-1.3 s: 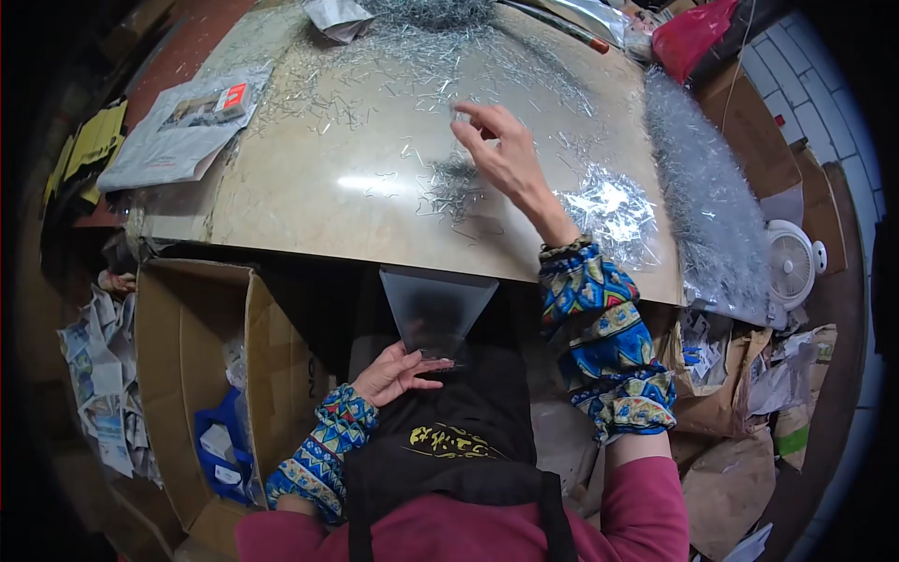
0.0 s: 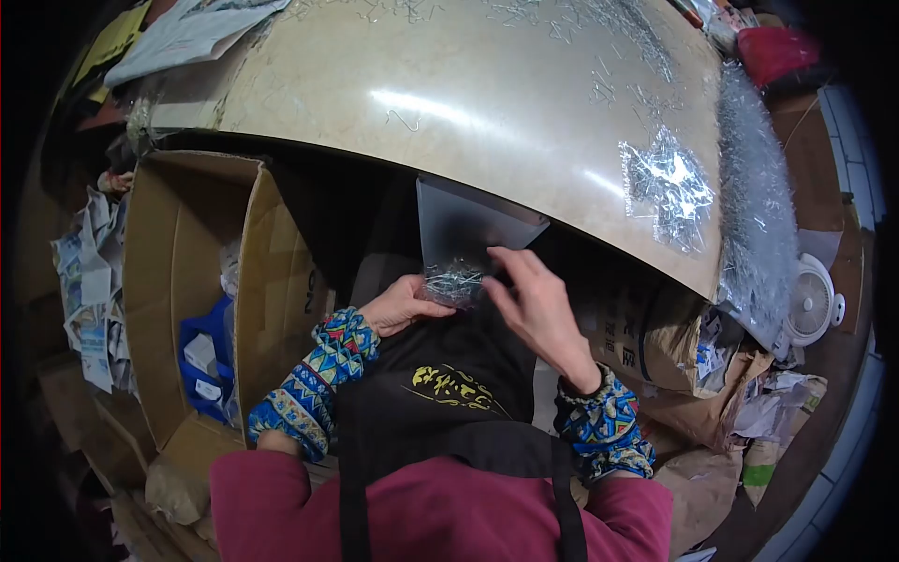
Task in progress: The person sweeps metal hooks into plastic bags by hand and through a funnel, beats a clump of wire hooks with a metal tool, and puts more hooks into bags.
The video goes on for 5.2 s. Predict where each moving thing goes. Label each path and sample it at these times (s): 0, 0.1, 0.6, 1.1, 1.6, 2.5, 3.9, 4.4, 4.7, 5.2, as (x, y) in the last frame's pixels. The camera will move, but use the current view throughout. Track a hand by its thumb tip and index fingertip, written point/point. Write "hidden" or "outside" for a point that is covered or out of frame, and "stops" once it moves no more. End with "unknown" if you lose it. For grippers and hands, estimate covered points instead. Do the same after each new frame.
small clear plastic bag for metal hooks: (452, 285) (448, 284) (446, 319) (443, 277) (446, 242) (449, 237) (472, 225) (546, 187) (556, 175) (492, 220)
left hand: (448, 308)/(461, 287) (447, 308)/(459, 287) (445, 302)/(460, 306) (449, 317)/(476, 260) (463, 267)/(483, 228) (454, 268)/(481, 205) (474, 262)/(496, 218) (450, 261)/(471, 229) (467, 259)/(481, 237) (505, 241)/(513, 207)
right hand: (492, 283)/(494, 251) (471, 313)/(468, 278) (457, 335)/(452, 311) (472, 306)/(463, 270) (451, 292)/(458, 185) (473, 276)/(485, 163) (470, 267)/(500, 143) (573, 134)/(579, 153) (577, 130)/(592, 152) (548, 224)/(551, 168)

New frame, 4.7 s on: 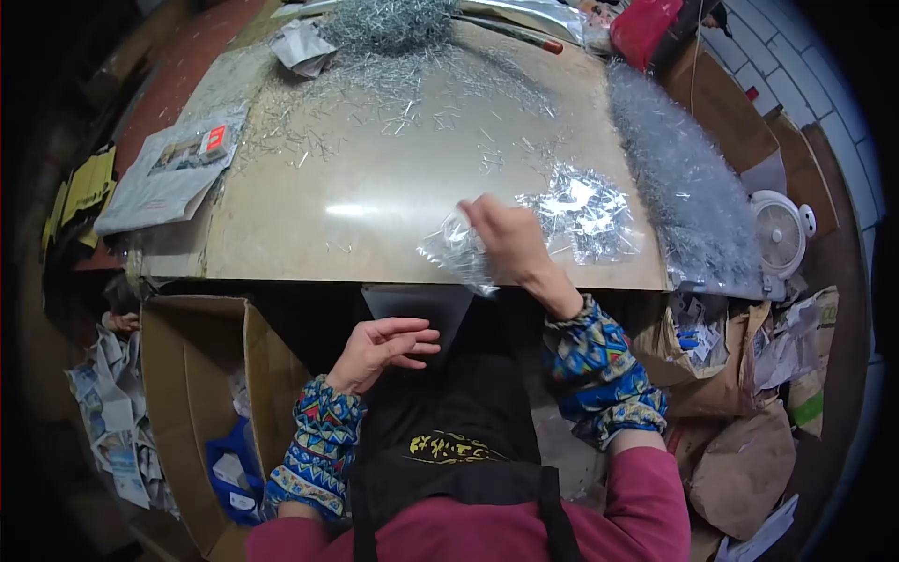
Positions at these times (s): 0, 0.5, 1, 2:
small clear plastic bag for metal hooks: (459, 251) (419, 304) (420, 304) (569, 197)
left hand: (413, 339)/(424, 319) (429, 317)/(435, 289) (426, 320)/(434, 291) (543, 271)/(544, 239)
right hand: (462, 210)/(483, 221) (444, 296)/(434, 254) (442, 320)/(437, 290) (576, 157)/(580, 176)

